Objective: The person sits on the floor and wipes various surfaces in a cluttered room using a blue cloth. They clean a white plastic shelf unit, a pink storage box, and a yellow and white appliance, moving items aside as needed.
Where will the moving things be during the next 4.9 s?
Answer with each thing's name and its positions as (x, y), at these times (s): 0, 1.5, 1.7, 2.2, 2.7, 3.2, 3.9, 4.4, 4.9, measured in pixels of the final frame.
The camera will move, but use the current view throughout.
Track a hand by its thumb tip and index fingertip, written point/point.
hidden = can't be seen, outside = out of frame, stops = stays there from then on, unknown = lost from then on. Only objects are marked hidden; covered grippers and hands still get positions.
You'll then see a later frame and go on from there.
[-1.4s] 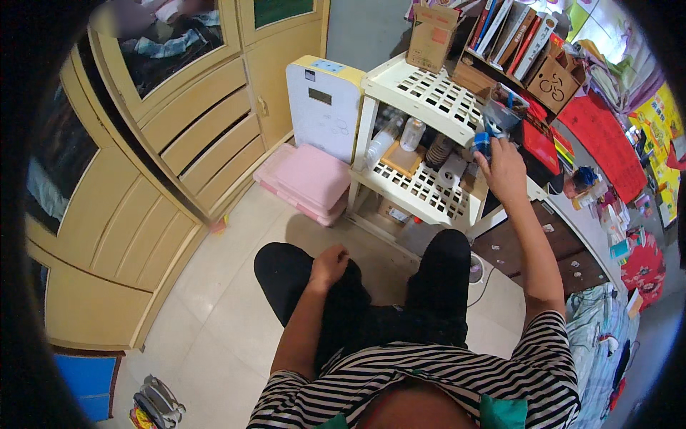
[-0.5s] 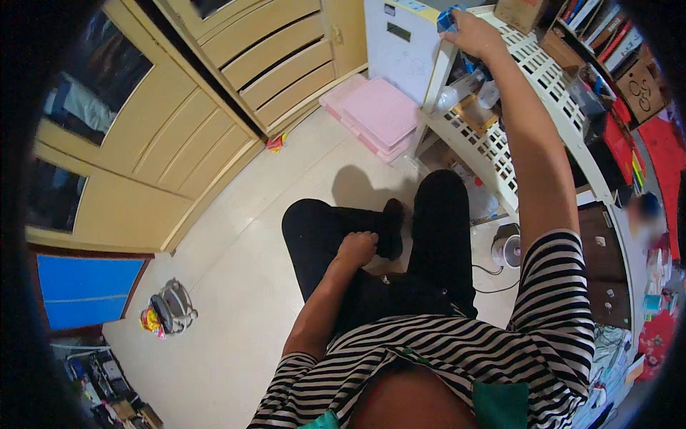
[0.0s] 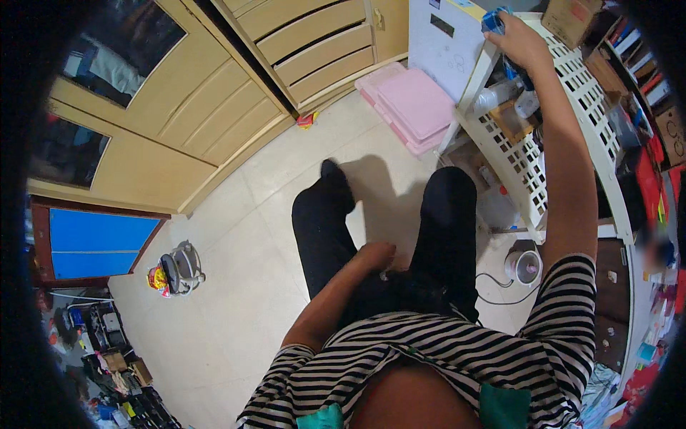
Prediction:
blue plaid cloth: (494, 20) (499, 30) (492, 25) (493, 23) (522, 43) (523, 44) (418, 111) (424, 110) (431, 123)
left hand: (389, 263)/(387, 256) (382, 191)/(383, 186) (361, 201)/(364, 196) (368, 205)/(369, 199) (409, 200)/(410, 195) (385, 166)/(391, 164) (389, 108)/(397, 100) (413, 115)/(416, 91) (423, 140)/(441, 122)
right hand: (488, 34)/(499, 15) (490, 36)/(507, 36) (486, 33)/(501, 31) (489, 31)/(505, 31) (508, 46)/(528, 42) (507, 51)/(525, 43) (423, 108)/(434, 112) (433, 170)/(443, 166) (442, 183)/(444, 188)

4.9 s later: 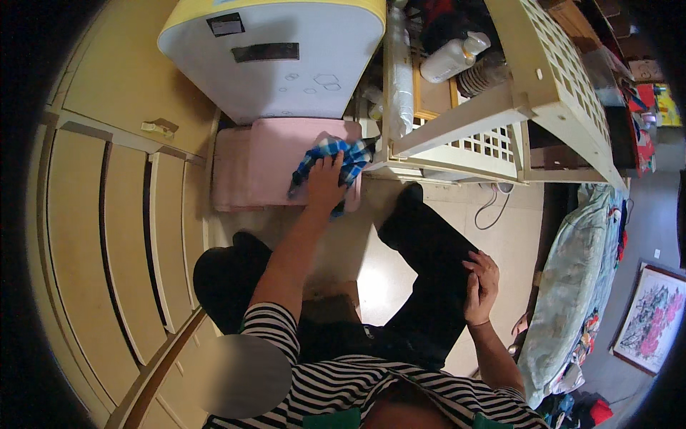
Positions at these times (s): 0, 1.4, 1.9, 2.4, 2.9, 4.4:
blue plaid cloth: (334, 164) (364, 198) (338, 141) (348, 216) (349, 281) hidden
left hand: (346, 188)/(344, 153) (358, 213)/(362, 192) (323, 143)/(328, 119) (331, 205)/(342, 194) (327, 254)/(333, 256) (276, 410)/(271, 395)
right hand: (473, 273)/(467, 264) (472, 263)/(465, 255) (476, 267)/(468, 260) (469, 260)/(463, 251) (450, 266)/(449, 258) (324, 305)/(311, 305)

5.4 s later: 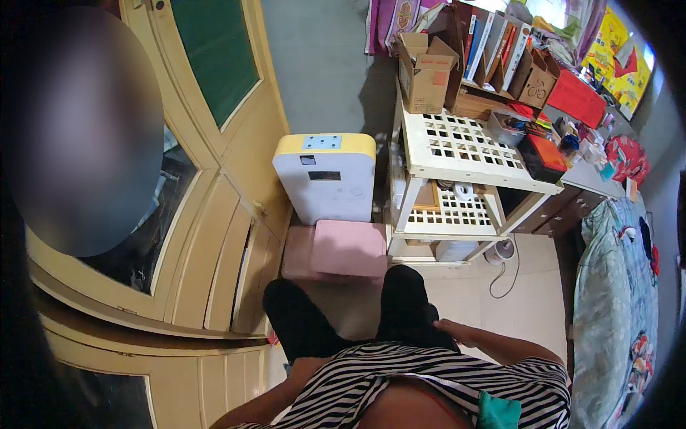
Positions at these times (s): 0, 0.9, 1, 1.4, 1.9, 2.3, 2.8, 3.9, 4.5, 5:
blue plaid cloth: hidden (370, 336) (367, 331) (375, 320) (372, 315) (376, 293) (377, 300) (430, 340) (469, 260) (369, 267)
small pink box with flat lid: (349, 248) (349, 248) (349, 248) (349, 248) (349, 248) (347, 248) (346, 255) (368, 276) (373, 296) (370, 293)
left hand: (333, 374)/(334, 364) (401, 367)/(400, 365) (403, 362)/(397, 359) (349, 277)/(355, 290) (355, 287)/(353, 281) (314, 273)/(311, 268) (313, 273)/(310, 270) (308, 317)/(304, 301) (324, 339)/(319, 322) (321, 283)/(312, 273)
right hand: (432, 323)/(430, 328) (455, 394)/(453, 401) (457, 390)/(457, 395) (390, 327)/(393, 291) (364, 310)/(364, 301) (376, 284)/(382, 273) (376, 281)/(383, 279) (433, 322)/(437, 318) (467, 267)/(486, 249) (373, 282)/(364, 263)

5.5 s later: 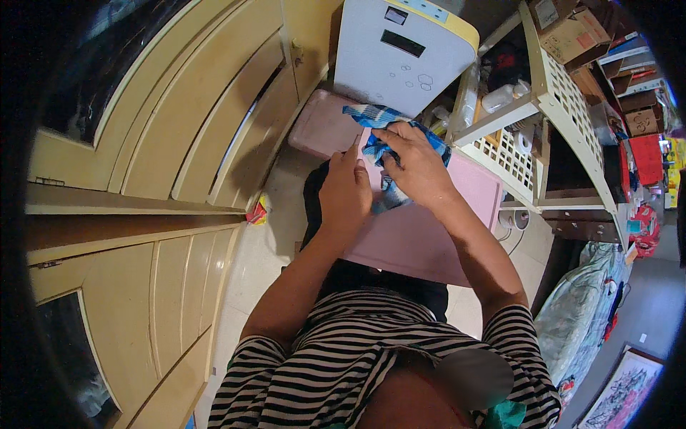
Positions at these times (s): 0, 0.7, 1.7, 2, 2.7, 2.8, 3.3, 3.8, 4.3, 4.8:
blue plaid cloth: (391, 150) (384, 177) (408, 160) (394, 156) (392, 161) (405, 161) (483, 204) (473, 246) (452, 279) (384, 257)
left hand: (361, 163)/(356, 147) (353, 169)/(356, 155) (357, 168)/(355, 149) (358, 167)/(354, 149) (353, 170)/(353, 151) (354, 169)/(352, 152) (350, 167)/(345, 152) (348, 164)/(343, 154) (352, 166)/(346, 157) (346, 164)/(346, 164)
right hand: (391, 157)/(382, 132) (372, 182)/(374, 162) (396, 136)/(406, 121) (382, 129)/(390, 120) (382, 135)/(375, 125) (396, 137)/(391, 126) (490, 183)/(494, 176) (479, 235)/(490, 219) (454, 302)/(458, 282) (382, 278)/(363, 263)

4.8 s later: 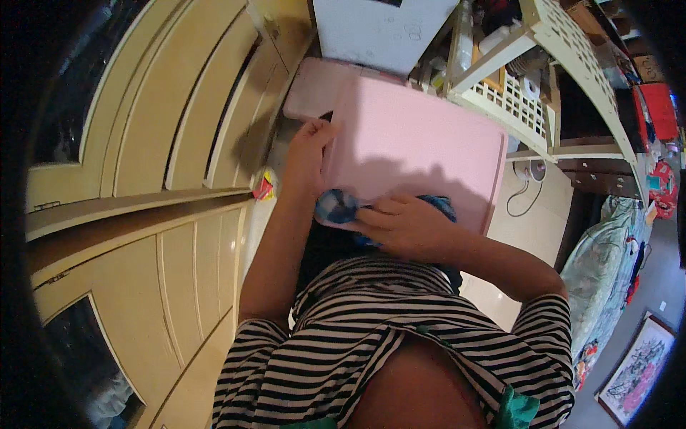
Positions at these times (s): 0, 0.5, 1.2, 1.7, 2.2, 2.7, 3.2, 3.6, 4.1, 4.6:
blue plaid cloth: (381, 217) (348, 131) (514, 218) (469, 259) (525, 225) (531, 180) (523, 184) (502, 172) (379, 173) (347, 159)
small pink box with flat lid: (413, 161) (410, 162) (405, 165) (448, 151) (527, 143) (529, 115) stops
large pink storage box with hinged lid: (327, 86) (327, 86) (327, 86) (327, 86) (327, 86) (327, 86) (327, 86) (327, 86) (327, 86) (358, 87)
left hand: (331, 124)/(331, 124) (304, 121)/(327, 136) (330, 151)/(323, 142) (389, 140)/(379, 121) (398, 126)/(403, 118) (316, 139)/(320, 132) (320, 141)/(324, 135) (299, 129)/(303, 124) (270, 151)/(273, 146) (259, 172)/(263, 169)
right hand: (382, 239)/(359, 225) (344, 149)/(332, 125) (511, 191)/(510, 177) (502, 226)/(470, 215) (557, 198)/(541, 202) (559, 161)/(545, 155) (544, 165)/(528, 157) (524, 142)/(507, 135) (381, 147)/(370, 147) (363, 136)/(352, 136)

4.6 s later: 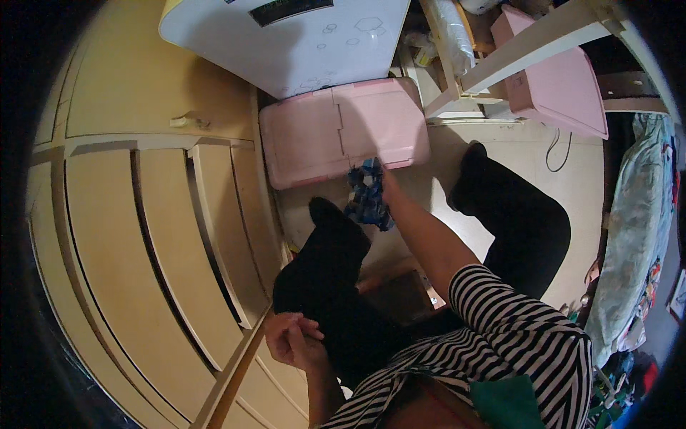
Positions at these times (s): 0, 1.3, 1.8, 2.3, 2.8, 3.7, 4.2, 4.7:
blue plaid cloth: (368, 195) (425, 253) (459, 315) (458, 352) (589, 305) (345, 301) (600, 223) (362, 298)
large pink storage box with hinged lid: (343, 131) (413, 203) (464, 280) (480, 299) (455, 259) (487, 318) (486, 311) (486, 282)
left hand: (289, 325)/(292, 320) (286, 312)/(283, 303) (291, 300)/(273, 263) (296, 299)/(297, 296) (286, 305)/(299, 293) (304, 327)/(315, 306) (309, 318)/(320, 309) (284, 326)/(314, 294)
right hand: (373, 162)/(361, 167) (433, 218)/(418, 219) (474, 286)/(462, 282) (478, 326)/(467, 322) (615, 311)/(610, 292) (345, 322)/(312, 315) (587, 242)/(601, 225) (361, 337)/(348, 321)

